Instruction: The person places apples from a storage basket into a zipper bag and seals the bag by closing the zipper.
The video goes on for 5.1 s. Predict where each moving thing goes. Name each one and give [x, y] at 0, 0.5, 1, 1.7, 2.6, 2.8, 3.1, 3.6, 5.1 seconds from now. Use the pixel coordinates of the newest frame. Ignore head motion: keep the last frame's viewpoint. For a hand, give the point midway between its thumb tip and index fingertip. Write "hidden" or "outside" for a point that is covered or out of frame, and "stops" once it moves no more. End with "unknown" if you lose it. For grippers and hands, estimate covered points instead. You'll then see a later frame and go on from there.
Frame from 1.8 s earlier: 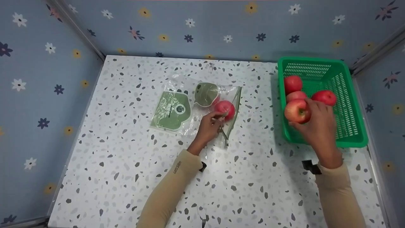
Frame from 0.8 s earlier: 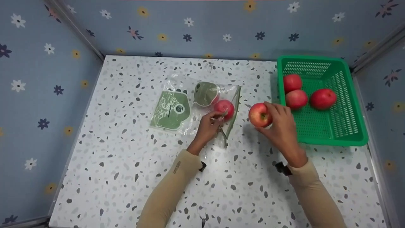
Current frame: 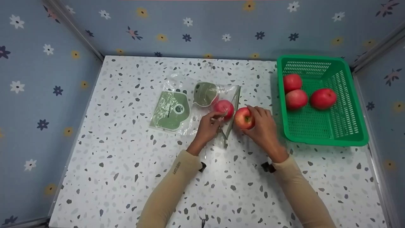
red-yellow apple: [244, 118] [241, 118] [240, 119] [238, 118] [235, 117] [234, 116] [232, 116] [230, 116] [223, 106]
right hand: [240, 115] [237, 115] [237, 116] [234, 116] [229, 114] [228, 114] [227, 113] [226, 112] [225, 105]

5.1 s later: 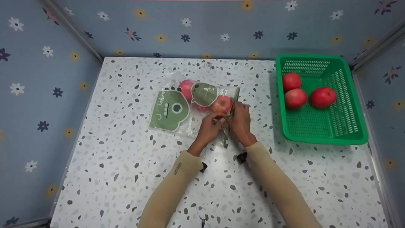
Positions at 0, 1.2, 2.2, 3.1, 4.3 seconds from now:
right hand: [224, 105] [238, 110] [287, 102] [303, 94] [291, 93]

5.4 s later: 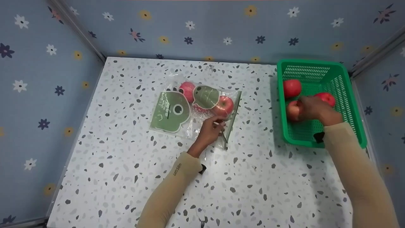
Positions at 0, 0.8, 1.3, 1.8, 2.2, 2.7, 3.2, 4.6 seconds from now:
pinkish-red apple with yellow top: [296, 111] [300, 109] [301, 106] [295, 104] [281, 106] [262, 113] [251, 117] [238, 113]
right hand: [294, 111] [295, 110] [298, 105] [292, 102] [278, 103] [259, 112] [249, 115] [232, 110]

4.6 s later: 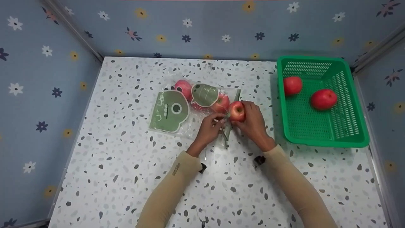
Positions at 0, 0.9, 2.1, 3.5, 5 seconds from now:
pinkish-red apple with yellow top: [237, 111] [231, 108] [226, 106] [213, 114] [213, 113]
right hand: [231, 109] [228, 104] [223, 104] [218, 112] [308, 92]

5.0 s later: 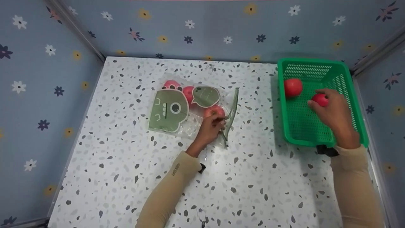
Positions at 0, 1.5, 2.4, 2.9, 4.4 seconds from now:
deep red apple: [322, 101] [320, 101] [319, 104] [318, 104] [294, 99]
right hand: [308, 93] [314, 95] [317, 99] [315, 100] [288, 95]

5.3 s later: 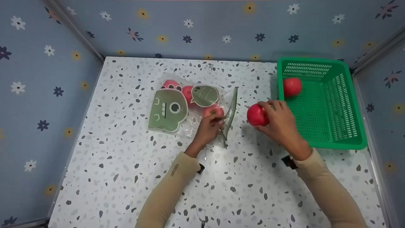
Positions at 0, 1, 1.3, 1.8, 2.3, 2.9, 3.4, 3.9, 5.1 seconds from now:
deep red apple: [258, 115] [238, 121] [234, 120] [233, 120] [228, 119] [225, 119] [225, 119] [218, 117] [216, 115]
right hand: [253, 114] [233, 119] [229, 118] [226, 117] [223, 116] [220, 115] [221, 117] [218, 115] [227, 114]

